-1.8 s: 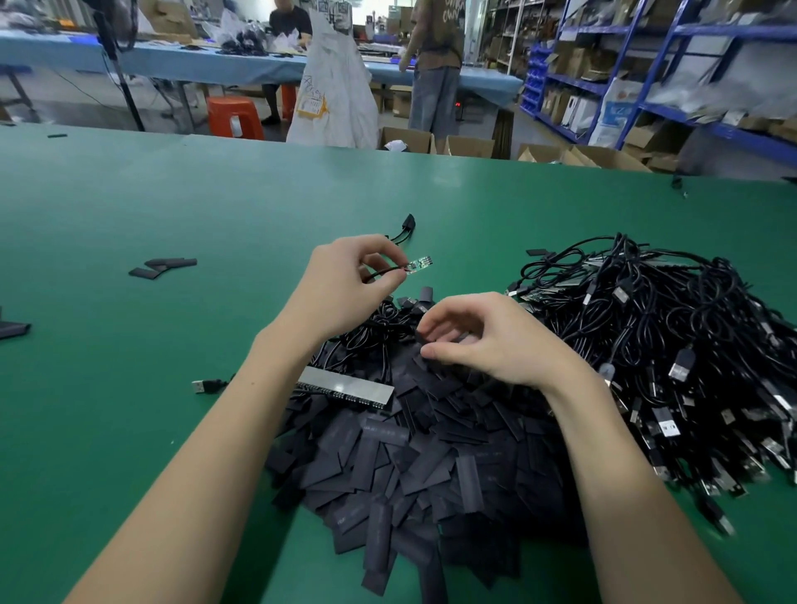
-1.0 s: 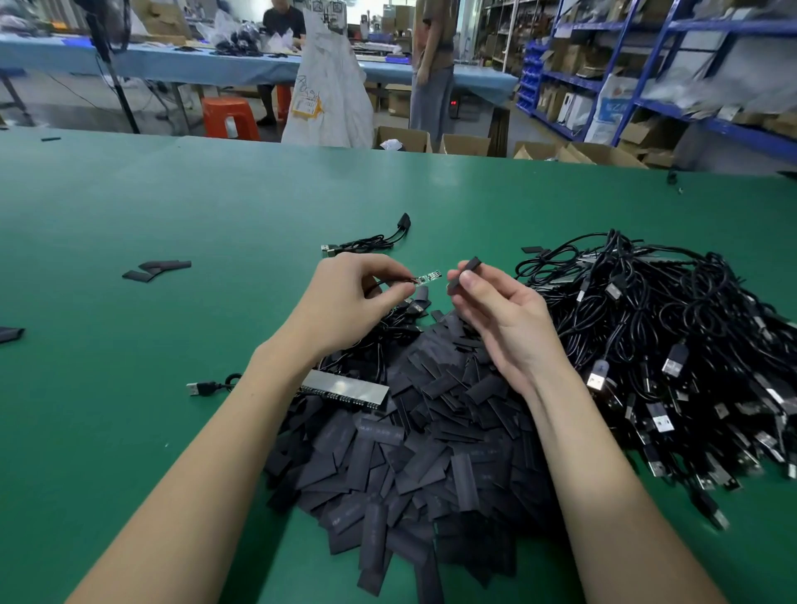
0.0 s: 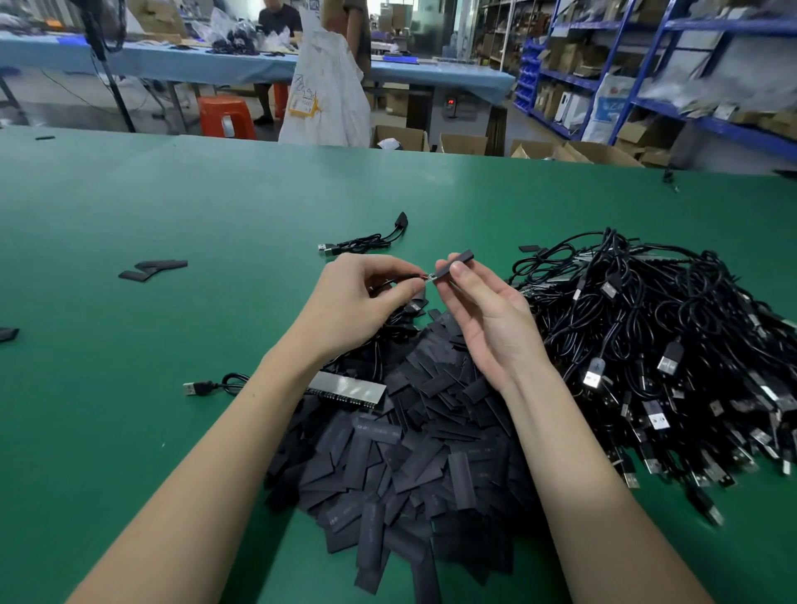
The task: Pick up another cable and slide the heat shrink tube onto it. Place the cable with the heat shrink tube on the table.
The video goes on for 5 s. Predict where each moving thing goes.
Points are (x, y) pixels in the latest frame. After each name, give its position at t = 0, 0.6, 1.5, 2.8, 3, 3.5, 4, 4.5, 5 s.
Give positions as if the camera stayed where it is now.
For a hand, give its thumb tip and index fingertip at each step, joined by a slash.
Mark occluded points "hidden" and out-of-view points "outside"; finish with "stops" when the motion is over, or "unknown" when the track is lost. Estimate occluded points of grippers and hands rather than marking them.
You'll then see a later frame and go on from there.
black USB cable with small circuit board: (417, 280) (403, 271) (425, 268) hidden (449, 164) (393, 262) (355, 255) stops
black heat shrink tube: (453, 264) (446, 262) (446, 263) (473, 228) (477, 158) (411, 254) (409, 244) stops
circuit board strip with attached cables: (344, 389) (344, 389) (344, 389) (344, 389) (344, 389) (344, 389) (344, 389) (344, 389) (337, 328)
left hand: (420, 282)/(426, 279) (424, 280)/(422, 278) (424, 282)/(423, 276) (414, 251)/(425, 261) (420, 182)/(430, 191) (391, 268)/(376, 244) (380, 262)/(379, 259) (374, 287)/(374, 295) (376, 264)/(373, 294)
right hand: (452, 270)/(449, 260) (442, 266)/(440, 262) (441, 267)/(439, 263) (509, 246)/(477, 248) (519, 267)/(477, 268) (506, 270)/(463, 276) (442, 284)/(426, 293) (387, 366)/(383, 343) (374, 329)/(382, 326)

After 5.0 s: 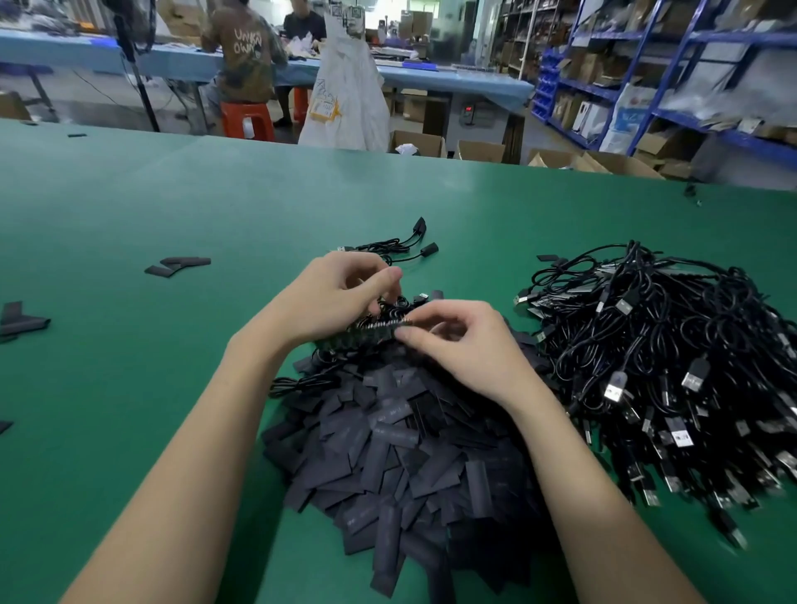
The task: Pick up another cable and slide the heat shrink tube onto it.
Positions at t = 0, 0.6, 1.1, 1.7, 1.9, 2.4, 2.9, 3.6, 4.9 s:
circuit board strip with attached cables: (364, 331) (389, 283) (378, 291) (321, 307) (332, 353) (345, 405) stops
black USB cable with small circuit board: hidden hidden hidden (428, 279) (431, 287) (407, 299) (379, 218) (410, 286) (415, 294)
black heat shrink tube: hidden hidden hidden hidden hidden hidden hidden (457, 328) (462, 269)
left hand: (398, 269)/(394, 298) (410, 291)/(405, 282) (396, 299)/(398, 293) (352, 308)/(351, 300) (352, 372)/(368, 349) (427, 264)/(422, 265) (385, 221)/(383, 219) (425, 286)/(422, 285) (436, 296)/(435, 288)
right hand: (395, 333)/(403, 330) (419, 290)/(423, 285) (411, 300)/(409, 294) (467, 215)/(469, 213) (468, 219)/(471, 220) (419, 257)/(419, 251) (440, 316)/(432, 292) (443, 338)/(439, 322) (459, 277)/(449, 267)

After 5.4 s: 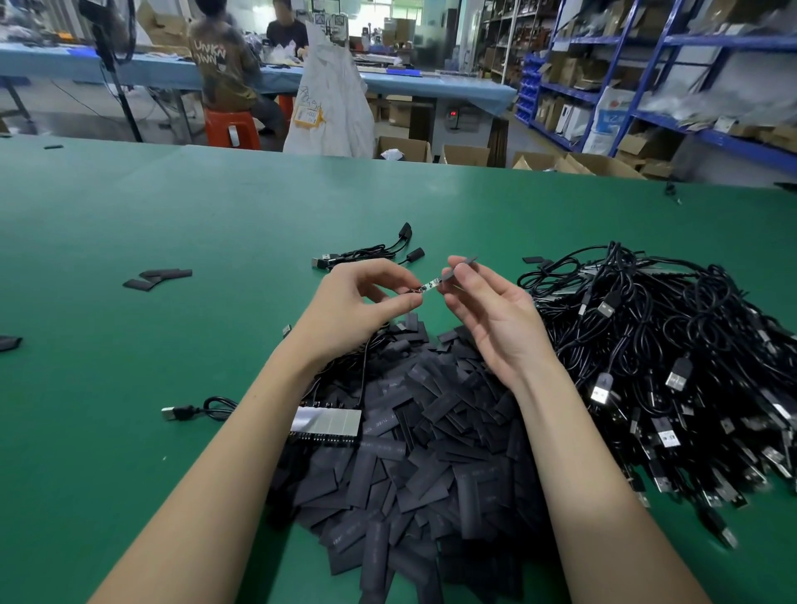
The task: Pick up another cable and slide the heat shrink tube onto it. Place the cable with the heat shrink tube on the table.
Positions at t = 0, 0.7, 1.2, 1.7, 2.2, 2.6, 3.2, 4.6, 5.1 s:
black USB cable with small circuit board: (407, 293) (410, 289) (410, 288) (404, 288) (397, 288) (398, 287) (394, 291) (384, 265) (365, 258)
black heat shrink tube: (458, 269) (460, 266) (446, 274) (440, 274) (439, 274) (436, 274) (443, 271) (419, 265) (417, 254)
left hand: (421, 297)/(419, 290) (422, 297)/(419, 291) (424, 293)/(422, 288) (423, 295)/(418, 289) (423, 293)/(415, 288) (423, 292)/(415, 289) (422, 303)/(415, 290) (380, 280)/(367, 272) (385, 282)/(375, 281)
right hand: (458, 272)/(449, 262) (458, 272)/(450, 264) (444, 279)/(435, 275) (435, 276)/(428, 276) (438, 271)/(444, 252) (432, 273)/(440, 253) (441, 271)/(450, 247) (459, 283)/(445, 280) (450, 287)/(436, 287)

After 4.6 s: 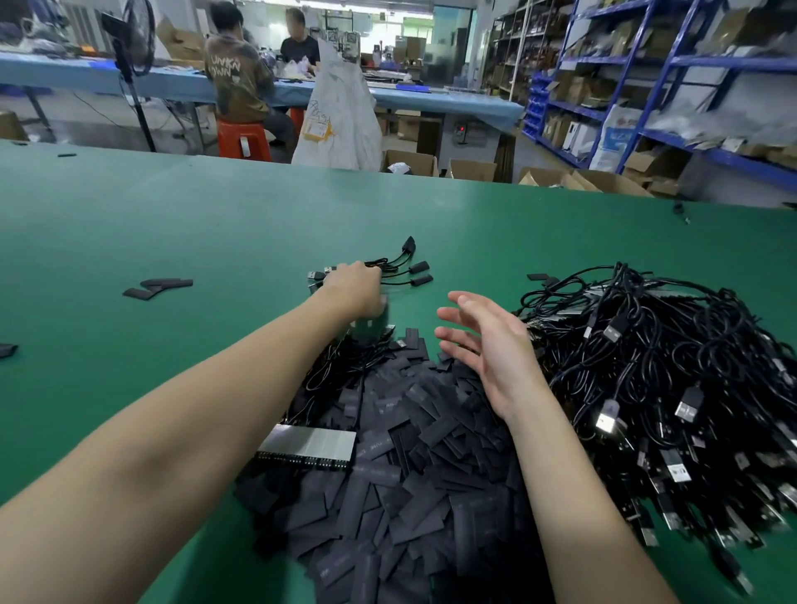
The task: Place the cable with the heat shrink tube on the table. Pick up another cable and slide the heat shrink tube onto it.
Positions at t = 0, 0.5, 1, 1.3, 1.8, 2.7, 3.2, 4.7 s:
circuit board strip with attached cables: (308, 443) (308, 443) (308, 443) (308, 443) (339, 340) (359, 315) (360, 314) (365, 416)
black USB cable with small circuit board: (382, 283) (360, 281) stops
left hand: (382, 294)/(368, 286) (386, 297)/(376, 296) (368, 325)/(365, 331) (368, 319)/(365, 325) (383, 270)/(369, 305) (385, 318)/(387, 306) (381, 320)/(386, 303) (371, 237)/(375, 233)
right hand: (460, 301)/(446, 297) (451, 304)/(436, 304) (369, 396)/(355, 375) (338, 469)/(326, 415) (378, 305)/(383, 334) (397, 324)/(398, 321) (400, 324)/(399, 321) (412, 346)/(399, 339)

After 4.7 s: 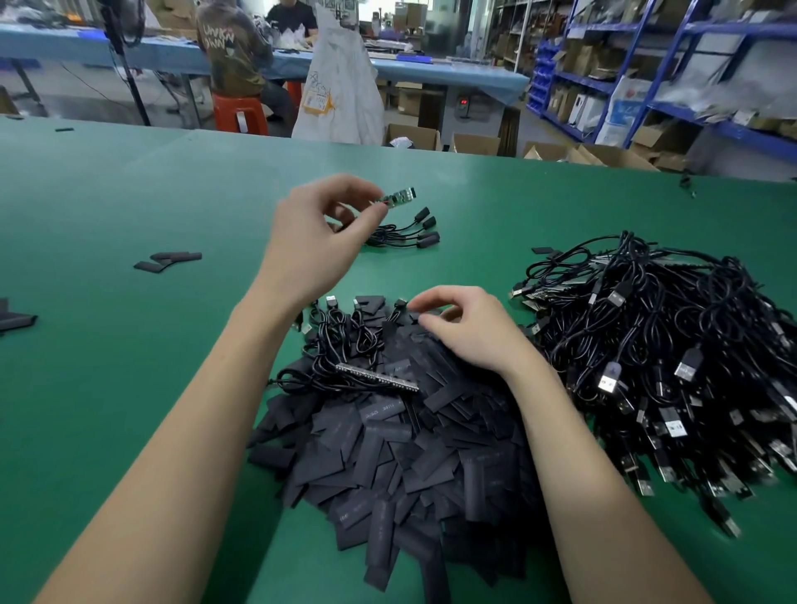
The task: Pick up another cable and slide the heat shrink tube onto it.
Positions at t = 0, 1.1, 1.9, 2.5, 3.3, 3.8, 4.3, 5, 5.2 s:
black USB cable with small circuit board: (371, 204) (385, 248) (410, 266) (425, 265) (434, 264) (427, 263) (436, 259) (449, 263) (445, 261)
black heat shrink tube: hidden (430, 283) (455, 261) (478, 245) (478, 247) (473, 248) (467, 248) (470, 251) (456, 252)
left hand: (381, 205)/(386, 201) (403, 251)/(409, 246) (418, 266)/(424, 263) (432, 267)/(435, 266) (424, 267)/(434, 261) (425, 263)/(434, 261) (430, 264)/(439, 261) (437, 271)/(429, 262) (436, 270)/(431, 265)
right hand: (421, 315)/(408, 309) (425, 282)/(439, 283) (443, 277)/(449, 263) (469, 250)/(473, 241) (468, 251)/(470, 242) (464, 253)/(464, 241) (456, 254)/(460, 243) (460, 252)/(463, 246) (446, 255)/(450, 250)

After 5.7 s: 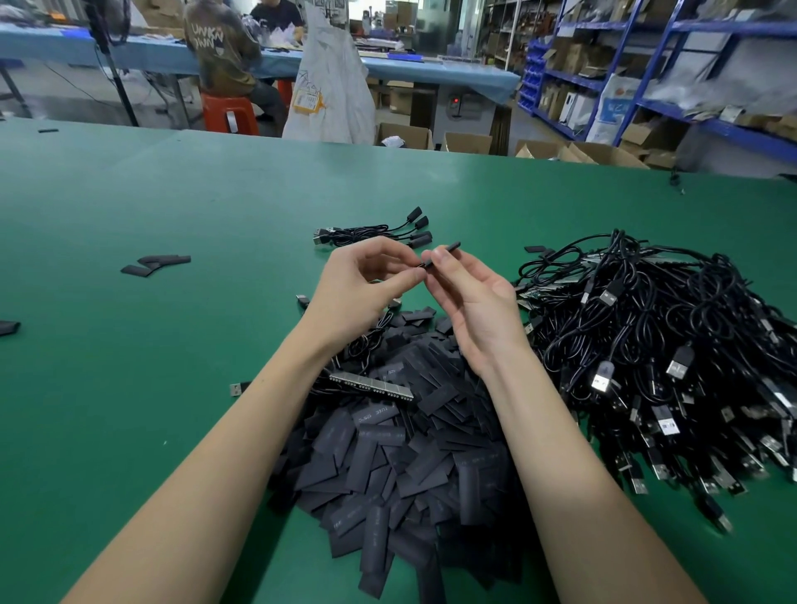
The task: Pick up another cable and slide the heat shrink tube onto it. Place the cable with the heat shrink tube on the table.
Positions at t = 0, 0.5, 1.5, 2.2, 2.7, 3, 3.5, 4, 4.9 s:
circuit board strip with attached cables: (371, 385) (371, 385) (371, 385) (371, 385) (371, 385) (371, 385) (371, 385) (361, 350) (374, 287)
black USB cable with small circuit board: (415, 268) (413, 261) (409, 267) (388, 219) (392, 246) (384, 252) stops
black heat shrink tube: (442, 255) (442, 255) (458, 251) (447, 230) (436, 257) stops
left hand: (423, 274)/(420, 267) (424, 273)/(421, 266) (404, 292)/(408, 292) (379, 220)/(389, 222) (380, 253)/(382, 251) (399, 249)/(391, 250) (381, 259)/(390, 286) (395, 251)/(401, 285) (397, 296)/(395, 283)
right hand: (434, 257)/(436, 251) (447, 247)/(456, 233) (461, 246)/(475, 227) (486, 266)/(479, 262) (481, 268)/(473, 266) (478, 264)/(468, 263) (424, 342)/(415, 314) (398, 349)/(395, 347) (405, 300)/(407, 292)

